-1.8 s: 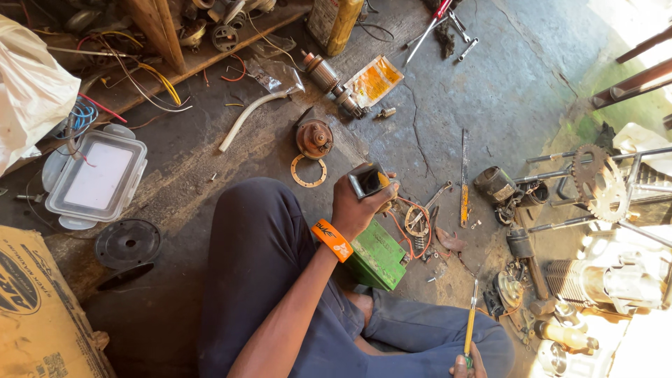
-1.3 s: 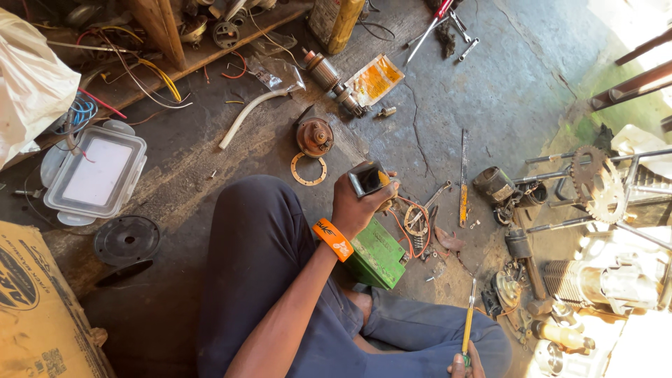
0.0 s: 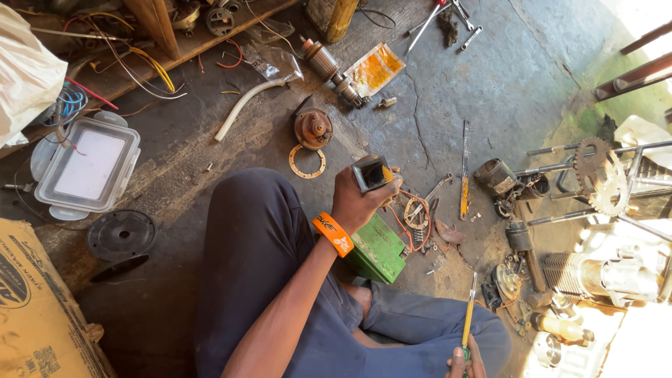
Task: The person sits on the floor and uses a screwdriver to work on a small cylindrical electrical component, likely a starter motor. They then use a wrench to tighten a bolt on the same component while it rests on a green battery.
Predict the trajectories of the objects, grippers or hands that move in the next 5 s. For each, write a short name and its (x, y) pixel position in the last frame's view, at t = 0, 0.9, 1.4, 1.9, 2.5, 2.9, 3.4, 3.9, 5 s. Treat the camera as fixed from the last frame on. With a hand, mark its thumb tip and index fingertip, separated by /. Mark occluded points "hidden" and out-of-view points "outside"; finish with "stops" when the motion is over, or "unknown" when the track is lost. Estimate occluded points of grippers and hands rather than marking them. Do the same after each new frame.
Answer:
black and brass horn: (375, 177) (375, 178) (376, 176) (375, 173) (383, 173) (396, 182) (404, 181) (394, 169) (378, 167)
yellow screwdriver with green handle: (467, 322) (469, 323) (468, 323) (485, 309) (421, 182) (431, 201) (443, 207) (438, 219) (459, 214)
left hand: (397, 182)/(393, 176) (398, 181)/(394, 175) (399, 181)/(394, 174) (380, 159)/(380, 156) (396, 166)/(388, 159) (406, 172)/(400, 165) (416, 176)/(404, 161) (396, 156)/(384, 146) (389, 154)/(376, 143)
right hand: (462, 352)/(475, 340) (463, 351)/(476, 337) (460, 352)/(474, 340) (472, 332)/(468, 320) (413, 206)/(412, 201) (413, 218)/(410, 221) (421, 224)/(417, 222) (421, 227)/(417, 232) (446, 221)/(440, 221)

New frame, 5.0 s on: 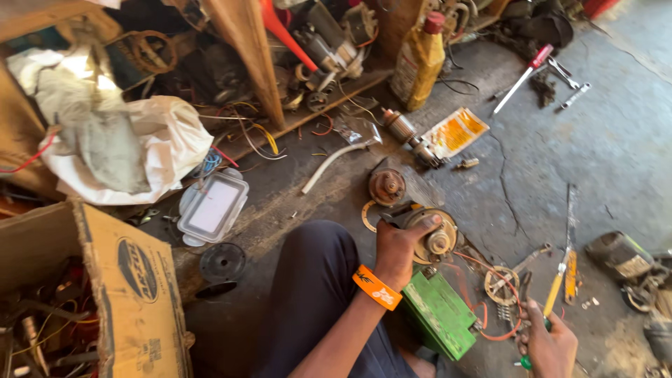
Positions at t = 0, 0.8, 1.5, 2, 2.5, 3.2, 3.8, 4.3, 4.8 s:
black and brass horn: (426, 232) (416, 227) (447, 227) (450, 258) stops
yellow screwdriver with green handle: (550, 299) (536, 293) (540, 294) (525, 289) (517, 288) (517, 287) (508, 288) (496, 284) (500, 284)
white plastic bag: (152, 149) (152, 149) (152, 149) (152, 149) (142, 156) (427, 194) (422, 184) stops
dirty grey cloth: (100, 136) (100, 136) (100, 136) (100, 136) (86, 102) (441, 174) (448, 172) stops
blue cardboard box: hidden hidden hidden hidden hidden (91, 97) (91, 97) (91, 97) (106, 98)
left hand: (436, 219)/(425, 207) (424, 212)/(416, 203) (467, 224)/(444, 220) (461, 226)/(447, 192) (181, 153)/(134, 115) (407, 223)/(414, 185) (177, 130)/(131, 115) (191, 138)/(148, 119) (194, 110)/(173, 104)
right hand: (532, 305)/(525, 305) (519, 301)/(518, 301) (523, 305)/(520, 308) (512, 303)/(512, 305) (503, 303)/(506, 303) (503, 305)/(507, 302) (496, 305)/(503, 301) (485, 302)/(487, 292) (487, 299)/(488, 291)

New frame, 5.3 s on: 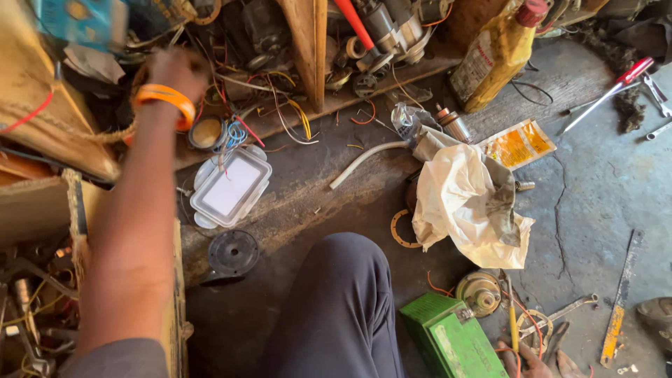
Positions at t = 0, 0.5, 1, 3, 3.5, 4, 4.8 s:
yellow screwdriver with green handle: (513, 327) (520, 335) (521, 334) outside outside outside outside
open round metal horn housing: hidden hidden hidden hidden (453, 204) (526, 347) (547, 375)
blue cardboard box: (79, 21) (122, 42) stops
left hand: (202, 61)/(187, 51) (178, 88)/(173, 73) (206, 106)/(180, 94) unknown
right hand: (499, 341)/(501, 331) (506, 344)/(508, 336) (506, 344)/(506, 337) outside outside outside outside/(565, 377)

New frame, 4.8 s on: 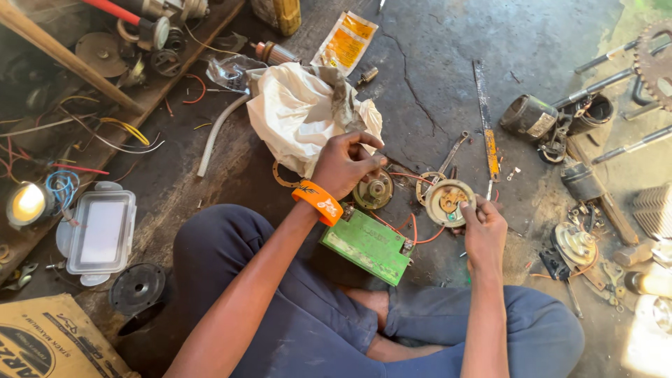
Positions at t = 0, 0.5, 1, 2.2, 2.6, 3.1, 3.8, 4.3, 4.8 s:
black and brass horn: (373, 190) (373, 190) (373, 190) (391, 169) (340, 176) (293, 196) stops
white plastic bag: (302, 116) (302, 116) (302, 116) (321, 122) (258, 56) (181, 67) (160, 90) stops
dirty grey cloth: (340, 97) (340, 97) (340, 97) (340, 97) (322, 89) (305, 93) stops
rusty brown round horn: hidden hidden hidden hidden hidden (276, 127) (298, 141) (340, 122) (387, 160)
open round metal horn housing: (450, 203) (424, 215) (416, 214) stops
left hand: (384, 160)/(384, 149) (374, 158)/(372, 150) (383, 166)/(376, 153) (268, 106)/(255, 95) (204, 66)/(172, 37) (143, 73)/(88, 42) (248, 62)/(228, 50) (342, 96)/(330, 92) (386, 139)/(392, 143)
right hand: (462, 203)/(460, 195) (438, 207)/(442, 206) (431, 205)/(433, 203) (384, 170)/(395, 146) (340, 186)/(331, 157) (292, 151)/(289, 125) (288, 162)/(299, 112) (342, 120)/(364, 92) (490, 220)/(486, 215)

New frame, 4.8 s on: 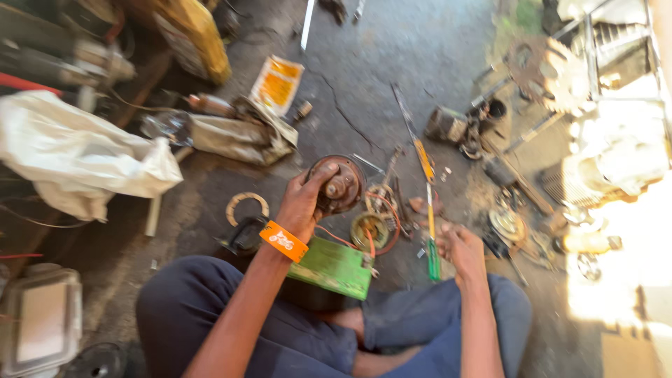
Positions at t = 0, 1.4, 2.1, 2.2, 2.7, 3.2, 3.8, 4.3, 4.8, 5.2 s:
rusty brown round horn: (335, 185) (352, 198) (352, 196) (351, 195) (351, 195) (352, 198) (361, 204) (364, 209) (365, 214) (371, 216)
small silver wrench: hidden (375, 271) (375, 271) (375, 271) (382, 266) (389, 259) (394, 230) (388, 234) (396, 238) (412, 238)
left hand: (330, 166)/(336, 168) (358, 186)/(352, 182) (356, 183)/(348, 181) (356, 184)/(347, 181) (355, 183)/(349, 179) (353, 185)/(342, 179) (367, 191)/(359, 188) (372, 198)/(366, 190) (380, 209)/(367, 190) (385, 207)/(383, 200)
right hand: (439, 220)/(435, 216) (401, 240)/(402, 232) (424, 229)/(427, 224) (420, 233)/(423, 227) (382, 267)/(381, 263) (399, 265)/(397, 268) (405, 244)/(393, 249) (391, 248)/(381, 257) (408, 248)/(397, 252) (431, 240)/(418, 251)

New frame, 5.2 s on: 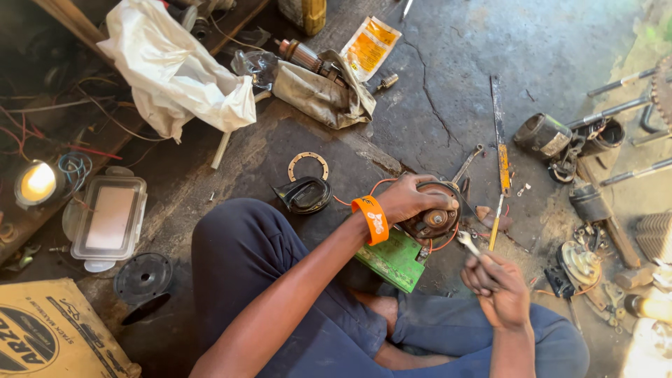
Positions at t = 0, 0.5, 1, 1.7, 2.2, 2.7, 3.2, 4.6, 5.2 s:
black and brass horn: (304, 195) (304, 195) (304, 195) (304, 195) (304, 195) (315, 183) (320, 175) stops
rusty brown round horn: (430, 210) (434, 203) (430, 202) (430, 209) (409, 146) (293, 75) (289, 75) (353, 113) (429, 180)
small silver wrench: (471, 247) (450, 237) (448, 238) (453, 242) (417, 212) (383, 184) (351, 158) hidden hidden
metal pliers: hidden hidden hidden hidden hidden hidden hidden (407, 324) (453, 232)
left hand: (450, 205)/(448, 198) (453, 198)/(442, 190) (449, 193)/(436, 181) (450, 202)/(441, 194) (407, 129)/(411, 126) (263, 53)/(283, 47) (255, 53)/(277, 45) (336, 85)/(351, 87) (436, 162)/(425, 159)
right hand: (491, 256)/(472, 263) (449, 251)/(436, 250) (447, 259)/(437, 253) (459, 256)/(446, 253) (455, 231)/(452, 228) (323, 196)/(323, 182) (339, 163)/(344, 157) (432, 303)/(422, 313) (460, 231)/(449, 227)

